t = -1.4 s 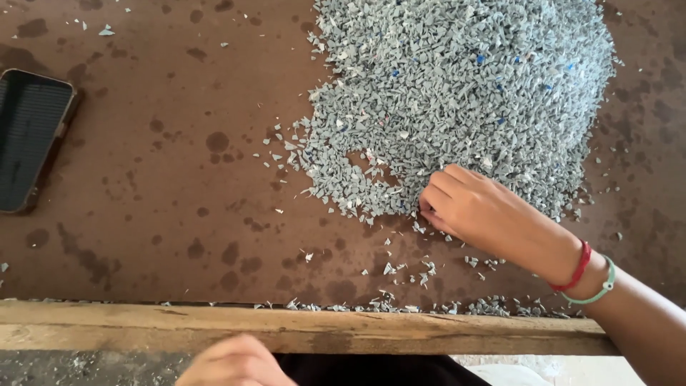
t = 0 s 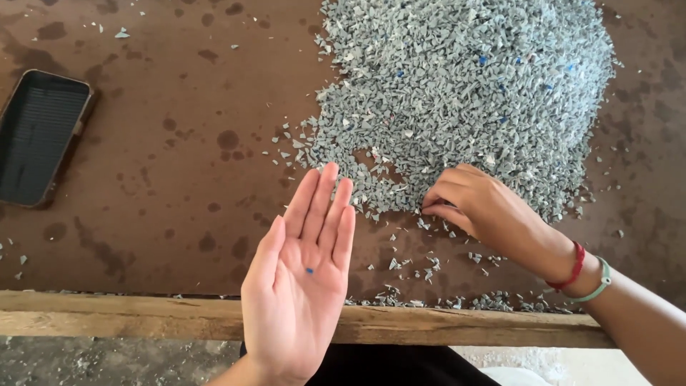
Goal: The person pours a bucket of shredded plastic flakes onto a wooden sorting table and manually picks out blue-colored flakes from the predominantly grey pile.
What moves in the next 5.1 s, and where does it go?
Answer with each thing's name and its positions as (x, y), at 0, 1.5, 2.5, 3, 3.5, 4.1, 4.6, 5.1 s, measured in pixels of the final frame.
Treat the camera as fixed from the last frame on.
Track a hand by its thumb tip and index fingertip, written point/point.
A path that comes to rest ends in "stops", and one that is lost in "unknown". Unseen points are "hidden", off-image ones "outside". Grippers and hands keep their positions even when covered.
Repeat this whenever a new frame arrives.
small blue plastic flake: (309, 270) (310, 284) (308, 288) (327, 273) (168, 269) (145, 268) (139, 270) (145, 271)
bright blue plastic flake: hidden (403, 199) (361, 224) (325, 245) (148, 218) (132, 217) stops
left hand: (278, 217)/(316, 173) (278, 230)/(317, 182) (276, 235)/(316, 186) (301, 218)/(348, 184) (118, 217)/(154, 162) (98, 215)/(144, 158) (94, 220)/(142, 160) (95, 221)/(139, 160)
right hand: (428, 216)/(429, 210) (406, 212)/(407, 196) (420, 196)/(419, 188) (338, 254)/(339, 238) (331, 235)/(313, 168) (342, 260)/(307, 189) (312, 144)/(304, 133) (302, 137)/(319, 133)

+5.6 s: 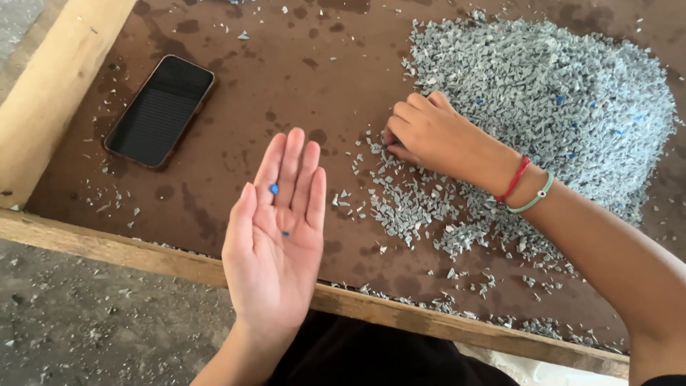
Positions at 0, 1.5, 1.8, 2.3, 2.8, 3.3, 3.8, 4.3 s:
small blue plastic flake: (285, 234) (327, 237) (321, 234) (322, 233) (259, 215) stops
bright blue plastic flake: (274, 189) (322, 192) (313, 191) (319, 188) (249, 170) (259, 168) stops
elongated blue plastic flake: hidden hidden hidden (323, 226) (258, 208) stops
left hand: (250, 187)/(281, 140) (299, 186)/(337, 148) (293, 186)/(324, 145) (297, 178)/(334, 145) (226, 162)/(261, 124) (235, 157)/(281, 124) (235, 155)/(285, 124) (232, 159)/(274, 121)
right hand: (387, 148)/(400, 142) (382, 113)/(394, 110) (379, 101)/(385, 105) (405, 117)/(396, 108) (338, 172)/(338, 110) (398, 161)/(388, 137) (404, 148)/(404, 129) (392, 145)/(398, 135)

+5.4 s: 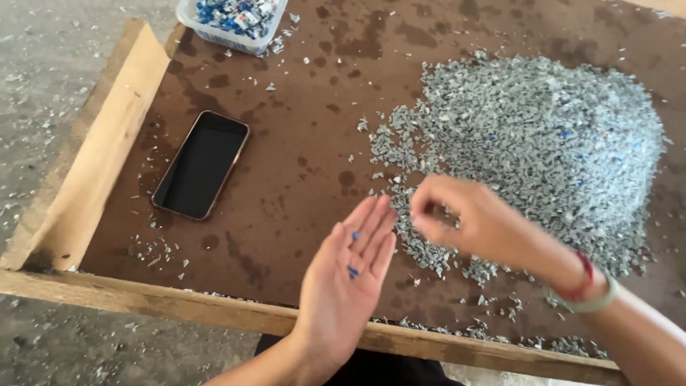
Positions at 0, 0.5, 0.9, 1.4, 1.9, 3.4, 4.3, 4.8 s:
small blue plastic flake: (352, 277) (343, 269) (340, 268) (339, 269) (339, 271) (351, 273) (333, 269) (309, 258)
bright blue plastic flake: (355, 236) (344, 229) (341, 229) (342, 229) (340, 230) (356, 231) (335, 228) (305, 219)
elongated blue plastic flake: (353, 271) (343, 264) (340, 263) (340, 264) (339, 265) (353, 267) (334, 264) (308, 253)
dark blue plastic flake: hidden hidden hidden hidden hidden hidden (334, 242) (308, 231)
left hand: (340, 224)/(372, 198) (326, 220)/(361, 192) (322, 218)/(358, 190) (321, 219)/(359, 190) (320, 219)/(358, 190) (337, 221)/(372, 195) (317, 219)/(350, 188) (286, 210)/(319, 178)
right hand: (417, 221)/(417, 226) (437, 202)/(436, 195) (424, 194)/(417, 185) (426, 189)/(426, 181) (427, 197)/(427, 188) (421, 209)/(418, 210) (430, 151)/(415, 140) (380, 231)/(370, 170)

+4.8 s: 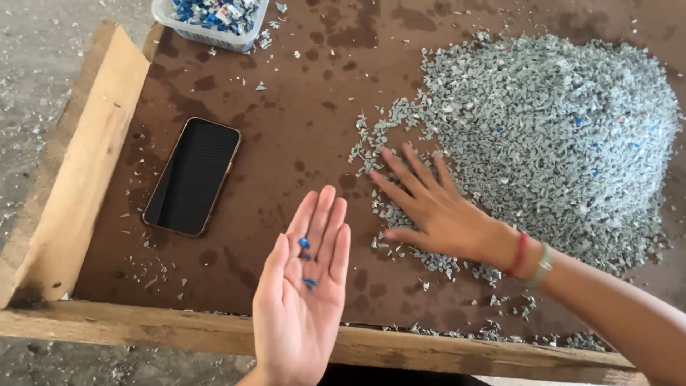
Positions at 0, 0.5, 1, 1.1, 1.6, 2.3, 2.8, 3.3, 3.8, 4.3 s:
small blue plastic flake: (310, 286) (316, 289) (309, 295) (308, 296) (320, 290) (327, 290) (331, 287) (226, 193) hidden hidden
bright blue plastic flake: (303, 242) (311, 246) (303, 251) (304, 252) (316, 247) (321, 246) (330, 243) (212, 153) hidden hidden
elongated blue plastic flake: (309, 281) (316, 284) (309, 291) (309, 290) (320, 285) (327, 285) (331, 280) (225, 188) hidden hidden
dark blue plastic flake: (307, 256) (314, 260) (306, 265) (307, 265) (317, 261) (324, 261) (332, 257) hidden hidden hidden
left hand: (281, 235)/(315, 195) (285, 240)/(322, 199) (276, 245)/(316, 201) (279, 245)/(318, 200) (291, 238)/(330, 199) (295, 241)/(332, 199) (308, 234)/(342, 200) (186, 145)/(215, 106) outside outside
right hand: (384, 239)/(370, 173) (457, 216)/(441, 161) (375, 112)/(378, 75) (368, 138)/(369, 94) (440, 265)/(413, 208) (549, 182)/(540, 165) (509, 194)/(499, 184) (493, 217)/(483, 207) (524, 198)/(509, 185) (603, 177)/(589, 156)

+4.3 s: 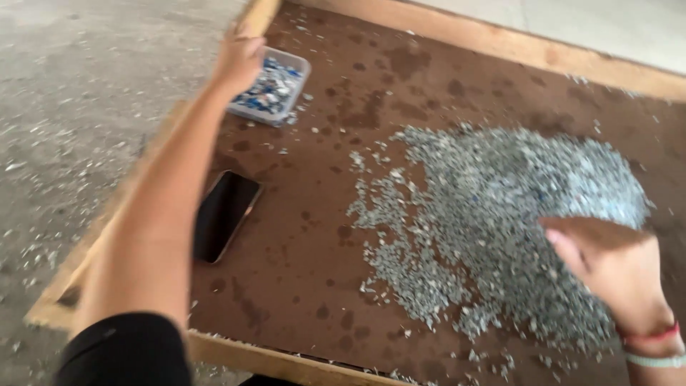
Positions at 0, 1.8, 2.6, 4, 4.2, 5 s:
left hand: (261, 50)/(272, 49) (485, 283)/(526, 290) (495, 262)/(505, 264) (512, 286)/(519, 294) (513, 282)/(523, 292) (546, 283)/(537, 279)
right hand: (553, 240)/(544, 223) (639, 353)/(612, 328) (577, 324)/(550, 303) (562, 340)/(549, 331) (553, 340)/(555, 335) (595, 355)/(578, 365)

